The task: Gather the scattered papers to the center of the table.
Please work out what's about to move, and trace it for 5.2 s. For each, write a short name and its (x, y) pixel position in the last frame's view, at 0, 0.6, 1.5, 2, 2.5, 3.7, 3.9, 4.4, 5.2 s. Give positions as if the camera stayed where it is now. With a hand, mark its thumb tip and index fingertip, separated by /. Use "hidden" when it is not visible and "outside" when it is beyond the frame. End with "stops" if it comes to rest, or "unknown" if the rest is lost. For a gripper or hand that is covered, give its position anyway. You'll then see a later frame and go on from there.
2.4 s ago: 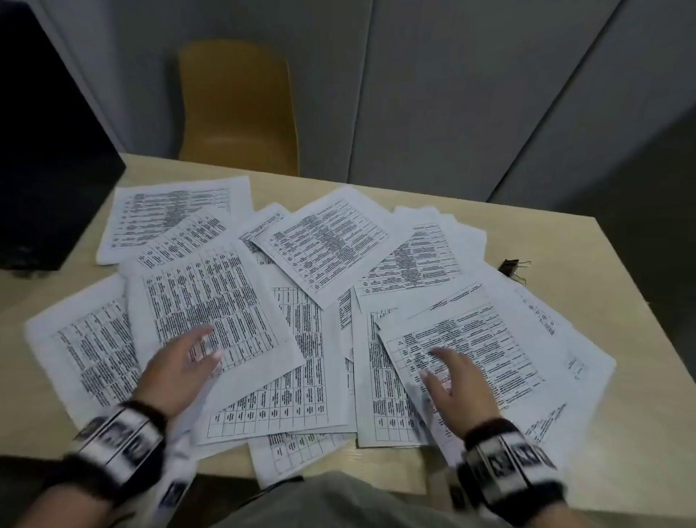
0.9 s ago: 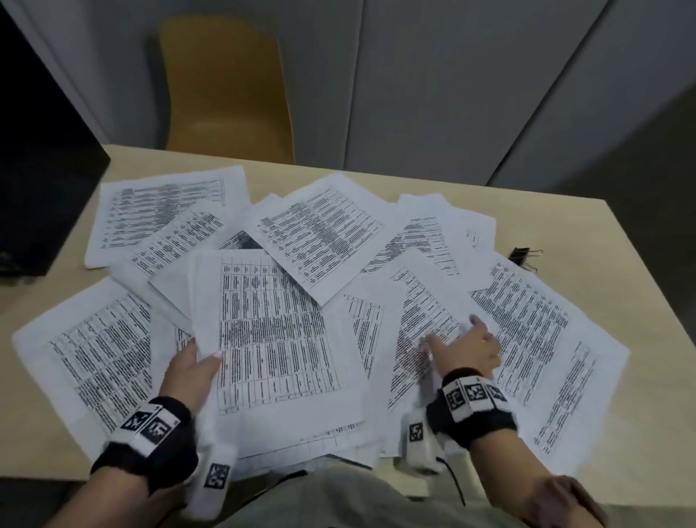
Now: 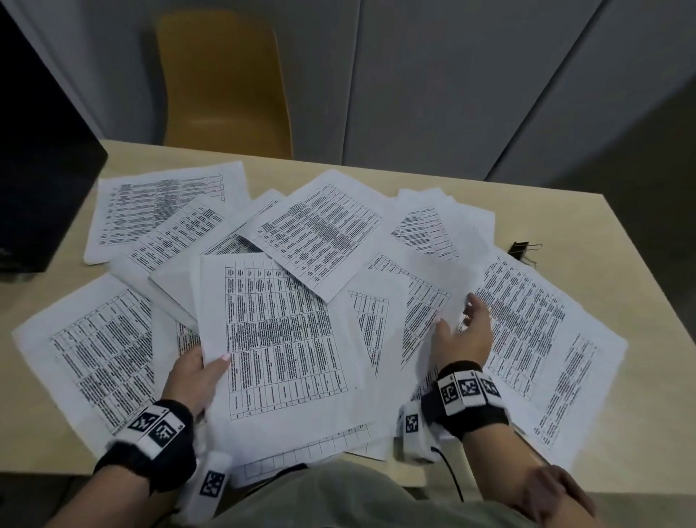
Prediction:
stack of printed papers: (283, 343) (298, 354) (289, 359) (301, 356) (292, 350) (290, 345) stops
printed paper sheet: (323, 231) (323, 231) (302, 245) (300, 350) (291, 348) (289, 339) (289, 335) stops
printed paper sheet: (424, 234) (424, 234) (424, 234) (424, 234) (398, 235) (427, 273) (435, 274) (417, 282) (421, 315)
left hand: (229, 351)/(232, 348) (256, 375)/(253, 359) (257, 384)/(249, 380) (255, 376)/(245, 365) (247, 375)/(230, 375) (252, 364)/(242, 366) (248, 360)/(240, 359) (245, 357)/(241, 351) (251, 362)/(243, 357)
right hand: (439, 320)/(469, 296) (397, 361)/(384, 354) (334, 302)/(314, 298) (386, 376)/(363, 347) (447, 273)/(466, 277) (433, 317)/(445, 344) (429, 327)/(443, 339) (453, 312)/(442, 323) (411, 345)/(425, 339)

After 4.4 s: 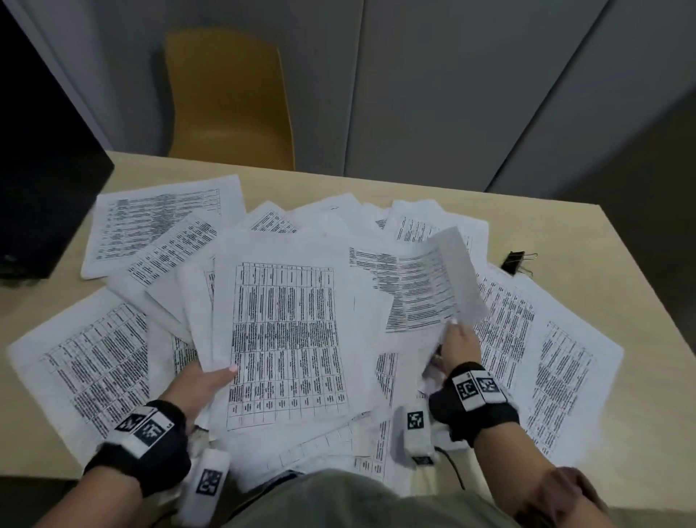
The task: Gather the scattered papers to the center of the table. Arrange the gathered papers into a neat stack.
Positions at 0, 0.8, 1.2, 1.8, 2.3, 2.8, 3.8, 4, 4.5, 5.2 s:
stack of printed papers: (288, 343) (286, 346) (309, 347) (310, 337) (348, 327) stops
printed paper sheet: (286, 337) (283, 340) (307, 341) (310, 332) (347, 322) (349, 325) (349, 324) (352, 325) (346, 327) (345, 332)
printed paper sheet: (408, 288) (410, 321) (399, 305) hidden hidden hidden hidden hidden hidden hidden
bunch of printed sheets: (185, 250) (185, 250) (185, 250) (185, 250) (185, 250) (185, 262) (132, 244) (108, 221) (101, 238) (57, 196)
left hand: (241, 364)/(237, 357) (246, 368)/(239, 364) (265, 356)/(256, 346) (262, 346)/(253, 336) (158, 355)/(118, 339) (198, 308)/(158, 305) (158, 325)/(158, 334) (139, 311)/(143, 316) (79, 275)/(86, 279) (51, 248)/(56, 256)
right hand: (448, 320)/(437, 332) (406, 353)/(420, 347) (391, 311)/(400, 321) (352, 354)/(372, 354) (400, 362)/(409, 363) (396, 365)/(404, 364) (397, 365)/(405, 357) (395, 363)/(404, 358) (396, 366)/(405, 355) (391, 370)/(404, 354)

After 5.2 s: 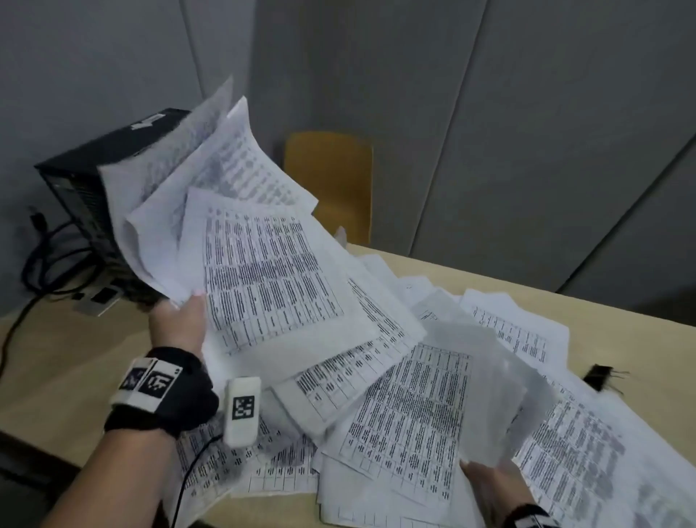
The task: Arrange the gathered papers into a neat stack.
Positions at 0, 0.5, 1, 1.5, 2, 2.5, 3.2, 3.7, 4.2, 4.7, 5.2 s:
stack of printed papers: (413, 414) (448, 424) (401, 428) (401, 438) (415, 440) (427, 435) (428, 441) (446, 407) (466, 412) (454, 414) (445, 421)
bunch of printed sheets: (256, 267) (354, 380) (403, 420) (404, 432) (419, 441) (430, 438) (430, 442) hidden hidden hidden hidden
printed paper sheet: hidden hidden (348, 292) (348, 292) (348, 292) (348, 292) (348, 292) (348, 292) (331, 289) (292, 410) (284, 420)
printed paper sheet: (207, 457) (207, 457) (207, 457) (207, 457) (207, 457) (207, 457) (207, 457) (224, 391) (204, 369) (204, 369) (238, 361)
left hand: (198, 289)/(196, 295) (309, 371)/(310, 367) (349, 394)/(336, 364) (341, 335)/(330, 317) (343, 417)/(335, 423) (320, 348)/(323, 339) (325, 388)/(340, 369) (252, 377)/(238, 350) (309, 330)/(278, 318) (223, 360)/(243, 349) (232, 395)/(169, 376)
right hand: (456, 470)/(468, 454) (451, 459)/(461, 465) (455, 465)/(466, 461) (458, 474)/(466, 460) (453, 463)/(464, 462) (462, 471)/(469, 467) (458, 470)/(471, 468) (474, 444)/(486, 444) (481, 448)/(492, 462) (476, 446)/(491, 474) (478, 448)/(491, 462)

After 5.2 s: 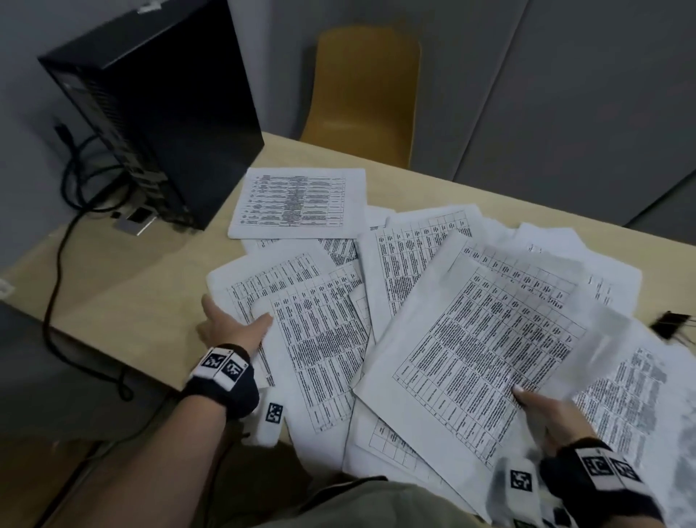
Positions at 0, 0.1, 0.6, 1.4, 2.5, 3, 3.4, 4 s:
stack of printed papers: (484, 357) (482, 357) (483, 358) (482, 358) (479, 360) (476, 360) (477, 359) (499, 342)
printed paper sheet: (321, 348) (324, 349) (344, 341) (345, 340) (348, 322) (331, 334) (299, 215) (413, 343)
printed paper sheet: (272, 285) (278, 284) (323, 271) (333, 266) (338, 262) (325, 256) (256, 117) (407, 264)
left hand: (268, 317)/(207, 296) (282, 317)/(221, 299) (324, 316)/(258, 283) (324, 306)/(310, 311) (356, 349)/(354, 335) (280, 286)/(281, 285) (224, 189)/(224, 200) (356, 289)/(354, 291)
right hand: (517, 386)/(531, 400) (516, 385)/(535, 403) (516, 387)/(544, 403) (509, 389)/(521, 399) (507, 386)/(523, 393) (508, 384)/(522, 400) (503, 386)/(519, 396) (501, 377)/(513, 386)

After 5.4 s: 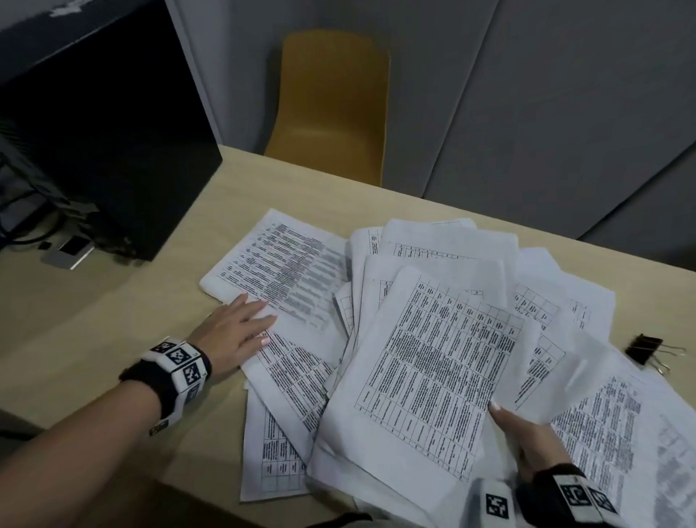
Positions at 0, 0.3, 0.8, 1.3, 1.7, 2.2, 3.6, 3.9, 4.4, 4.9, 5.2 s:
stack of printed papers: (435, 376) (435, 375) (431, 375) (431, 376) (430, 374) (426, 373) hidden hidden (405, 477) (385, 449) (385, 452)
printed paper sheet: (285, 272) (289, 294) (300, 290) (321, 291) (310, 299) (220, 218) (395, 299) (408, 325) (384, 332) (341, 310) (342, 314)
bunch of printed sheets: (614, 435) (614, 435) (614, 435) (614, 435) (614, 435) (614, 435) (614, 435) (614, 435) (614, 435) (608, 437) (576, 432)
left hand: (272, 341)/(273, 316) (259, 322)/(207, 301) (304, 313)/(269, 318) (324, 349)/(311, 342) (306, 356)/(301, 352) (215, 295)/(203, 292) (356, 362)/(333, 322) (362, 372)/(343, 340) (328, 371)/(323, 353) (307, 361)/(302, 370) (309, 365)/(305, 379)
right hand: (487, 409)/(487, 407) (486, 407)/(488, 401) (484, 407)/(485, 400) (486, 406)/(488, 395) (483, 406)/(487, 395) (474, 404)/(482, 396) (507, 451)/(510, 447) unknown

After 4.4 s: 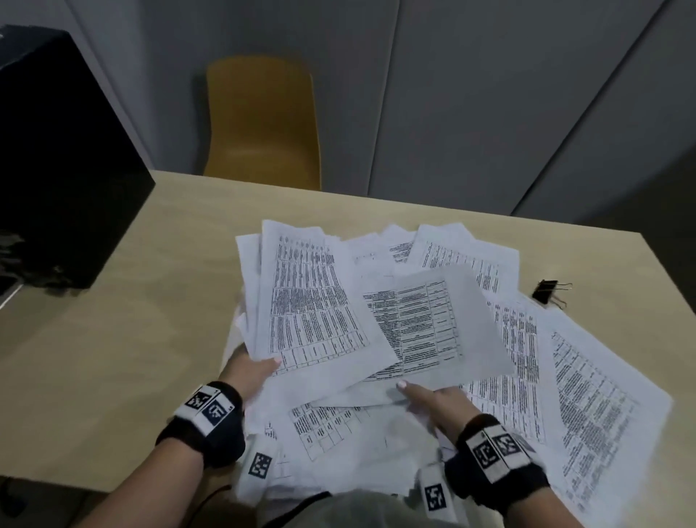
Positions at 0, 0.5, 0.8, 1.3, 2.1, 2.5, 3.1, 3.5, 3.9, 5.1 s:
stack of printed papers: (359, 435) (343, 419) (342, 422) (340, 422) (338, 422) (335, 421) (338, 423) stops
printed paper sheet: (315, 305) (267, 293) (267, 294) (271, 295) (265, 295) (263, 298) (268, 300) (268, 300) (272, 301) (276, 303)
bunch of printed sheets: (549, 386) (538, 369) (517, 371) (490, 369) (481, 369) (472, 371) (473, 365) (473, 373) (483, 372) (543, 295)
left hand: (280, 358)/(273, 345) (259, 353)/(255, 363) (261, 357)/(258, 370) (265, 355)/(250, 361) (258, 361)/(257, 366) (258, 354)/(250, 364) (259, 360)/(258, 365) (258, 360)/(252, 363) (259, 360)/(250, 363) (264, 362)/(251, 372)
right hand: (394, 386)/(403, 415) (489, 392)/(531, 372) (469, 390)/(502, 362) (503, 405)/(559, 370) (451, 404)/(509, 373) (452, 412)/(487, 384) (447, 393)/(476, 394) (457, 412)/(466, 402) (470, 415)/(481, 399) (624, 338)/(616, 317)

